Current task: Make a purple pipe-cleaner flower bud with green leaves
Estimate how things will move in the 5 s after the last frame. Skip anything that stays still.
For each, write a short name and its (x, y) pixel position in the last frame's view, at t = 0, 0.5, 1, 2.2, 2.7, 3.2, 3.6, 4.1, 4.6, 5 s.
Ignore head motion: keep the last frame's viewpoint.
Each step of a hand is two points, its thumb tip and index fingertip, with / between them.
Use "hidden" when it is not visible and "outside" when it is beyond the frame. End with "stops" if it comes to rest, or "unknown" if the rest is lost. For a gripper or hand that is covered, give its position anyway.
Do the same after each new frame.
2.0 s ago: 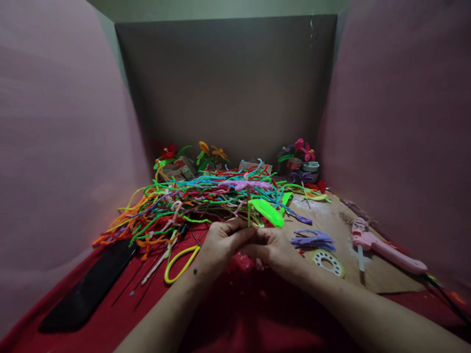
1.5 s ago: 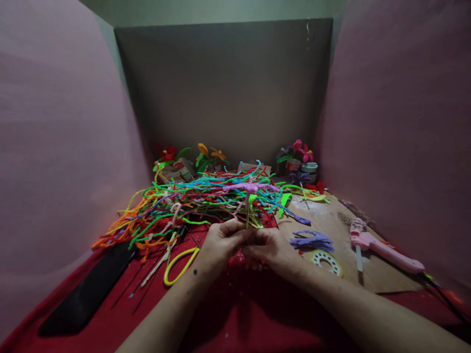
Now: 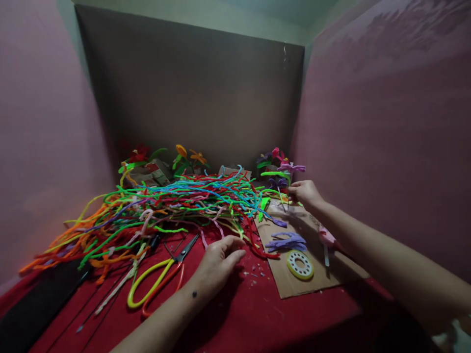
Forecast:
lilac pipe-cleaner flower with green leaves: (288, 176) hidden hidden (291, 189) stops
pink pipe cleaner: (204, 238) (204, 238) (204, 238) (204, 238) (204, 238) (204, 238) (204, 248) (211, 237) (217, 229) (217, 229)
left hand: (245, 251)/(247, 249) (245, 256)/(248, 259) (246, 258)/(249, 262) unknown

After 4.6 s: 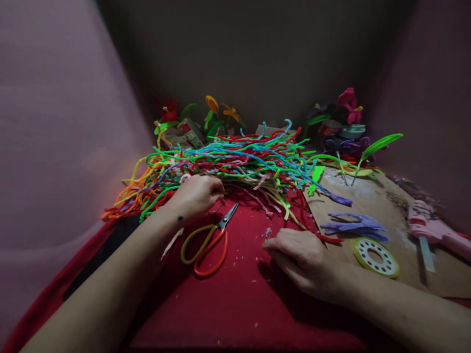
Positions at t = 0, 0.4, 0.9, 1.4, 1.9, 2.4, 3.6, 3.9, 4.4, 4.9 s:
bunch of purple pipe-cleaner petals: (356, 227) (356, 227) (356, 227) (366, 222) (360, 207) (362, 206) (315, 204) (316, 205) (333, 222) (338, 233)
left hand: (222, 195)/(224, 199) (217, 203)/(217, 209) (275, 205)/(273, 208) (351, 223)/(343, 222) (363, 220)/(352, 220) (369, 216)/(353, 218) (321, 211)/(317, 230) (322, 216)/(318, 227) (339, 238)/(329, 239) (336, 244)/(328, 243)
right hand: (274, 254)/(264, 255) (271, 258)/(262, 259) (267, 306)/(274, 297) outside/(340, 351) (320, 352)/outside (323, 345)/(347, 350) (322, 192)/(317, 200) (324, 189)/(319, 197) (330, 196)/(313, 188) (355, 230)/(333, 225)

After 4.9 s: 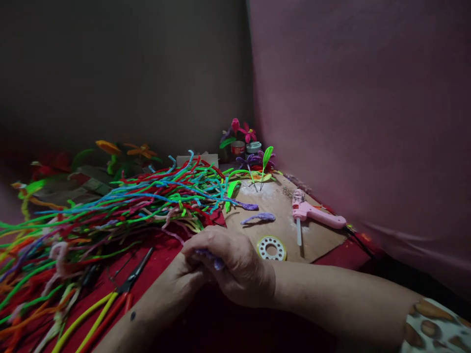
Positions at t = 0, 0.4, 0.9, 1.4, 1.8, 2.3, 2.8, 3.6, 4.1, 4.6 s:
bunch of purple pipe-cleaner petals: (210, 259) (214, 234) (207, 231) (209, 220) (216, 222) (202, 256) (189, 249) (194, 247) (192, 249) (159, 235)
left hand: (222, 266)/(223, 265) (227, 249)/(217, 273) (216, 244)/(206, 268) (216, 241)/(209, 263) (222, 261)/(210, 279) (211, 242)/(223, 234) (202, 231)/(212, 230) (191, 224)/(217, 227) (205, 235)/(218, 232) (180, 223)/(183, 227)
right hand: (204, 256)/(185, 260) (208, 220)/(202, 230) (193, 237)/(187, 238) (199, 227)/(190, 237) (208, 216)/(202, 229) (188, 257)/(183, 263) (191, 260)/(188, 275) (195, 254)/(190, 263) (194, 264)/(189, 263) (197, 248)/(203, 238)

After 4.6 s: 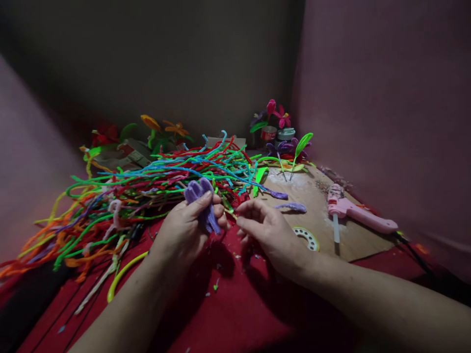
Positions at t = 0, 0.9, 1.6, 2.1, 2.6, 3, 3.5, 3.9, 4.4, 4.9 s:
bunch of purple pipe-cleaner petals: (202, 203) (243, 226) (246, 219) (247, 219) (250, 214) (291, 179) (292, 198) (288, 227) (244, 235) (244, 235)
single purple pipe-cleaner petal: hidden hidden hidden hidden hidden (248, 209) (260, 213) (271, 217) (253, 211) (248, 212)
pink hot glue gun: (353, 211) (353, 211) (353, 211) (353, 211) (353, 211) (353, 211) (353, 211) (353, 211) (348, 205) (347, 202)
left hand: (218, 197)/(221, 201) (252, 231)/(253, 237) (250, 221)/(250, 240) (250, 220)/(255, 233) (250, 218)/(256, 228) (253, 217)/(260, 229) (268, 204)/(267, 218) (278, 204)/(272, 205) (261, 210)/(256, 209) (258, 212)/(250, 212)
right hand: (234, 222)/(238, 214) (243, 207)/(239, 201) (244, 205)/(241, 200) (248, 199)/(244, 192) (255, 202)/(249, 185) (293, 162)/(292, 160) (289, 174)/(285, 172) (271, 191)/(264, 194) (356, 207)/(343, 190) (359, 213)/(347, 199)

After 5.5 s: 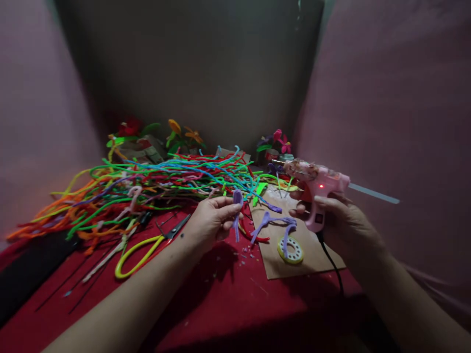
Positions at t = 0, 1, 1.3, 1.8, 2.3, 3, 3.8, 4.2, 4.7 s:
single purple pipe-cleaner petal: (237, 208) (213, 205) (213, 206) (212, 204) (214, 205) (213, 204) stops
pink hot glue gun: (319, 185) (274, 196) (261, 199) (260, 201) (262, 201) (259, 202) stops
left hand: (243, 205)/(239, 206) (220, 203)/(213, 211) (219, 204)/(213, 213) (218, 203)/(211, 212) (219, 205)/(214, 212) (220, 204)/(214, 211) (219, 203)/(212, 211) (219, 202)/(210, 212) (217, 199)/(208, 211)

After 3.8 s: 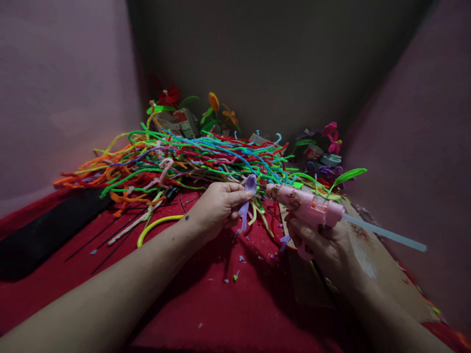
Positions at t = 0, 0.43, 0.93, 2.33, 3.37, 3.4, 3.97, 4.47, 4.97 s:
pink hot glue gun: (312, 210) (311, 210) (311, 210) (312, 213) (309, 215) (309, 216) (332, 213) (395, 258) (388, 263)
left hand: (257, 195)/(248, 203) (257, 195)/(245, 204) (255, 190)/(243, 202) (252, 188)/(243, 200) (251, 187)/(242, 198) (251, 186)/(242, 198) (250, 187)/(242, 198) (255, 190)/(247, 199) (258, 194)/(251, 201)
right hand: (292, 219)/(286, 217) (289, 220)/(282, 210) (289, 220)/(280, 214) (291, 222)/(284, 229) (287, 224)/(277, 199) (287, 224)/(277, 199) (306, 224)/(302, 208) (390, 268)/(395, 272) (390, 256)/(378, 252)

